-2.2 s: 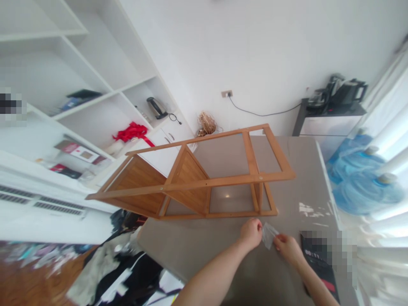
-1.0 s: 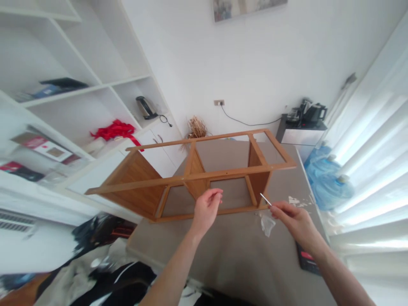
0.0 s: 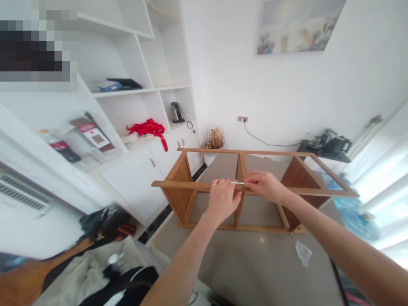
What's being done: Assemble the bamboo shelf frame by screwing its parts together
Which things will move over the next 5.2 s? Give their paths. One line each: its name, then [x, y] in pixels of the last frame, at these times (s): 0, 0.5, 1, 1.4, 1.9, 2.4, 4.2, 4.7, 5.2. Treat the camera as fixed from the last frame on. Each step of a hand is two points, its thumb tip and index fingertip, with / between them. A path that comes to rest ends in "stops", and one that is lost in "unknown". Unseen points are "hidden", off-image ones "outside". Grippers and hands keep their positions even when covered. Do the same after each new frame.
small silver hex key: [238, 183] [238, 187] [243, 188] [243, 185] [242, 187] [242, 186] [248, 185] stops
left hand: [240, 192]/[240, 186] [234, 193]/[239, 184] [238, 192]/[241, 191] [241, 188]/[243, 190] [239, 188]/[240, 194] [241, 187]/[241, 192] [250, 195]/[236, 184] stops
right hand: [246, 184]/[246, 189] [245, 188]/[247, 193] [247, 188]/[250, 192] [247, 188]/[246, 191] [247, 189]/[248, 193] [247, 188]/[253, 192] [248, 176]/[254, 180] unknown

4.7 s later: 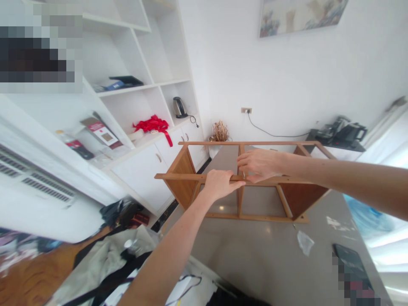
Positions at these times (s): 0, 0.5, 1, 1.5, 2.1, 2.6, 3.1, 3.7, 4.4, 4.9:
bamboo shelf frame: [241, 182] [241, 182] [241, 182] [241, 182] [241, 182] [241, 182] [242, 181] [243, 180] [240, 166] [245, 161]
left hand: [245, 183]/[230, 183] [245, 183]/[231, 182] [244, 183]/[230, 183] [244, 183]/[230, 183] [245, 183]/[230, 183] [246, 184]/[231, 183] [237, 182]/[234, 181] [228, 179]/[223, 179] [230, 158]/[219, 164] [244, 156]/[238, 161]

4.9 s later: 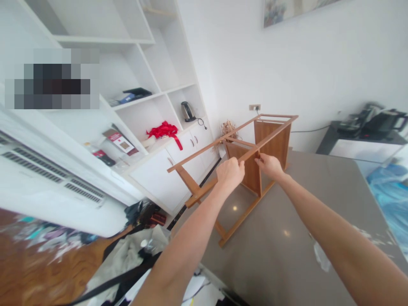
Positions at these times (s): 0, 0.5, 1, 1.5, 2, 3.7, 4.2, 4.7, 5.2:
bamboo shelf frame: [245, 167] [257, 169] [255, 178] [254, 179] [258, 181] [259, 173] stops
small silver hex key: hidden hidden [277, 215] [278, 224] [297, 152] [290, 150] [289, 147] [285, 151] [290, 149]
left hand: [242, 162]/[237, 167] [251, 181]/[249, 186] [265, 196]/[257, 204] [270, 214]/[264, 219] [293, 216]/[281, 214] [294, 177]/[284, 179] stops
right hand: [257, 159]/[259, 162] [281, 169]/[277, 168] [282, 216]/[286, 227] [283, 226]/[293, 240] [300, 156]/[297, 159] [292, 150]/[292, 153] [291, 149]/[291, 152] [291, 151]/[292, 155] [293, 149]/[293, 154]

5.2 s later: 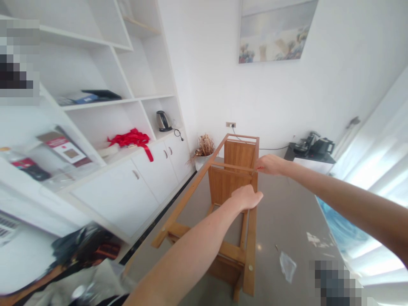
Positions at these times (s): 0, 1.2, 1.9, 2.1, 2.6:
left hand: [260, 194]/[253, 196] [262, 173]/[258, 172] [253, 166]/[253, 170] [253, 167]/[252, 172] [250, 169]/[249, 175]

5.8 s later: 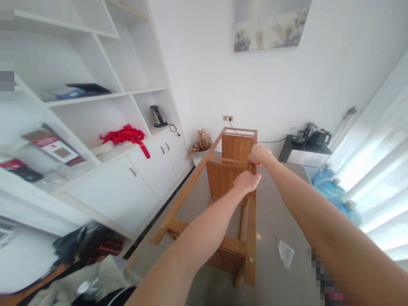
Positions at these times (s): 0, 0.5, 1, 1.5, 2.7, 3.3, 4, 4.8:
right hand: [252, 158]/[254, 159] [256, 158]/[254, 160] [257, 162]/[255, 162] [257, 162]/[262, 164] [256, 159]/[255, 162] [258, 161]/[260, 163] unknown

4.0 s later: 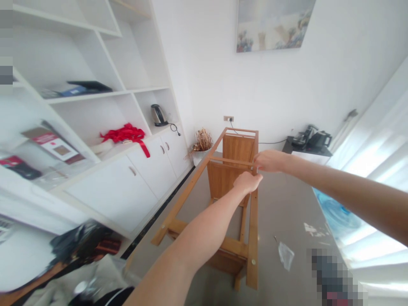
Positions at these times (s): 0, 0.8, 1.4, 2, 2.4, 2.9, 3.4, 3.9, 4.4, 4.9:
small silver hex key: hidden [260, 163] [260, 167] [256, 162] [253, 161] [259, 163] [257, 163] [258, 165] [257, 168] [251, 158]
left hand: [260, 178]/[256, 186] [261, 176]/[255, 184] [261, 177]/[257, 187] [261, 177]/[257, 188] [261, 178]/[257, 189] [262, 177]/[257, 187] [261, 176]/[257, 188] [266, 180]/[256, 188] [261, 186]/[256, 196] [261, 184]/[253, 190]

